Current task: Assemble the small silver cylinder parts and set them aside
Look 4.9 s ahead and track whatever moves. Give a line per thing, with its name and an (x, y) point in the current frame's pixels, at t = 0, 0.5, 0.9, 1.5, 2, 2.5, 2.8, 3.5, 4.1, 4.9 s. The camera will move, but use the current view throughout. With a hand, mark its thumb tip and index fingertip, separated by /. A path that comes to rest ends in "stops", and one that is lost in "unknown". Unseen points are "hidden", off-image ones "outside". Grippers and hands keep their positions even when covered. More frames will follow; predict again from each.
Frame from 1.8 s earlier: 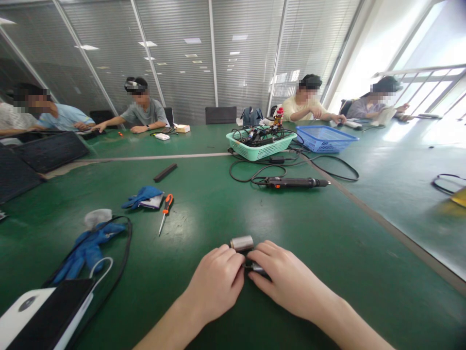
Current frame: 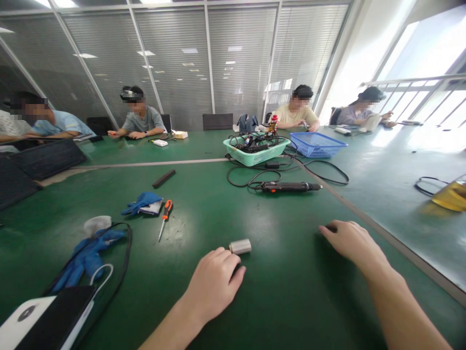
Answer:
small silver cylindrical motor: (333, 228) (335, 226) (344, 234) stops
small silver cylindrical motor: (240, 247) (240, 247) (243, 251) (249, 262) stops
left hand: (240, 268)/(239, 272) (229, 256)/(234, 241) (230, 260)/(237, 250) (234, 272)/(241, 264) (234, 267)/(238, 267) stops
right hand: (327, 229)/(327, 230) (330, 226)/(329, 230) (267, 241)/(260, 228) (245, 264)/(236, 257) (250, 267)/(237, 263) (249, 267)/(237, 262) (249, 268)/(238, 262) (250, 268)/(240, 264) (250, 269)/(240, 263) (251, 269)/(238, 260)

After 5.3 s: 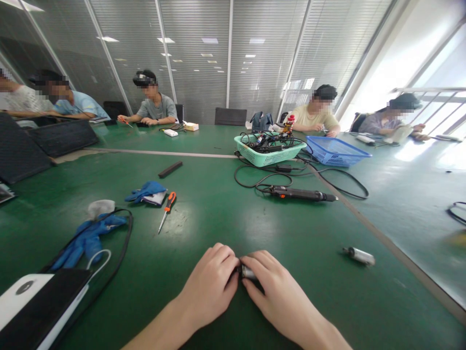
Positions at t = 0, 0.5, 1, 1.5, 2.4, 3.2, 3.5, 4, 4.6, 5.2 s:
small silver cylindrical motor: (249, 272) (249, 272) (248, 272) (249, 272) (250, 271) (252, 271) (252, 272) (252, 273) (251, 273) (297, 231)
right hand: (250, 278)/(239, 268) (251, 278)/(238, 267) (250, 278)/(239, 270) (250, 279)/(238, 267) (252, 277)/(240, 265) (254, 277)/(241, 267) (252, 277)/(242, 268) (251, 278)/(241, 270) (250, 278)/(241, 270) (301, 235)/(293, 228)

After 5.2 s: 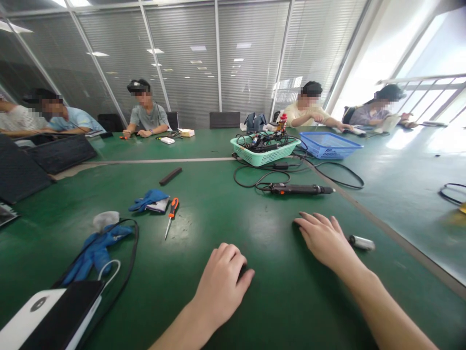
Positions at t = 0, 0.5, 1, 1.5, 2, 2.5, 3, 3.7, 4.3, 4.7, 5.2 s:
small silver cylindrical motor: (362, 242) hidden hidden hidden (270, 257) (265, 276) (265, 275) (267, 271) stops
small silver cylindrical motor: (300, 226) (337, 228) (277, 236) (254, 255) (242, 245) (250, 248) stops
left hand: (249, 271)/(247, 272) (249, 272)/(248, 272) (243, 266)/(246, 265) (242, 268)/(247, 254) (234, 256)/(237, 248) (239, 257)/(245, 245) (238, 257)/(244, 237) (245, 274)/(248, 279) (246, 273)/(250, 275) (246, 276)/(245, 279) (244, 272)/(247, 278)
right hand: (304, 228)/(295, 223) (328, 225)/(336, 222) (278, 241)/(273, 229) (275, 271)/(253, 240) (280, 266)/(258, 246) (266, 285)/(250, 277) (264, 284)/(249, 276) (268, 280)/(253, 273) (265, 278)/(255, 275) stops

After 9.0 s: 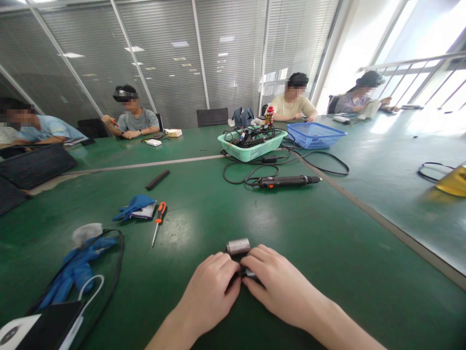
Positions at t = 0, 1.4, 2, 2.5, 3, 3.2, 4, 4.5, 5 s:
small silver cylindrical motor: (250, 272) (250, 272) (308, 233) (346, 218) (356, 225) stops
small silver cylindrical motor: (238, 247) (238, 247) (238, 247) (238, 247) (237, 246) (240, 253) (248, 266) (251, 269) (250, 269)
left hand: (236, 276)/(239, 281) (237, 276)/(238, 282) (240, 276)/(237, 278) (235, 274)/(238, 279) (229, 256)/(229, 238) (229, 261)/(234, 249) (236, 273)/(240, 268) (237, 271)/(238, 272) (237, 271)/(238, 273)
right hand: (249, 277)/(246, 277) (250, 275)/(247, 278) (309, 234)/(294, 234) (336, 219)/(335, 216) unknown

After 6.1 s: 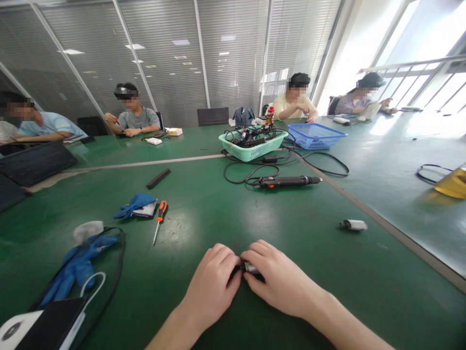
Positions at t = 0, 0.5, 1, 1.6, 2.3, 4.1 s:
small silver cylindrical motor: (251, 267) (252, 267) (252, 267) (252, 267) (253, 267) (334, 220)
right hand: (250, 271)/(243, 270) (250, 272)/(243, 269) (251, 272)/(243, 269) (252, 272)/(245, 269) (255, 274)/(244, 269) (327, 221)/(332, 214)

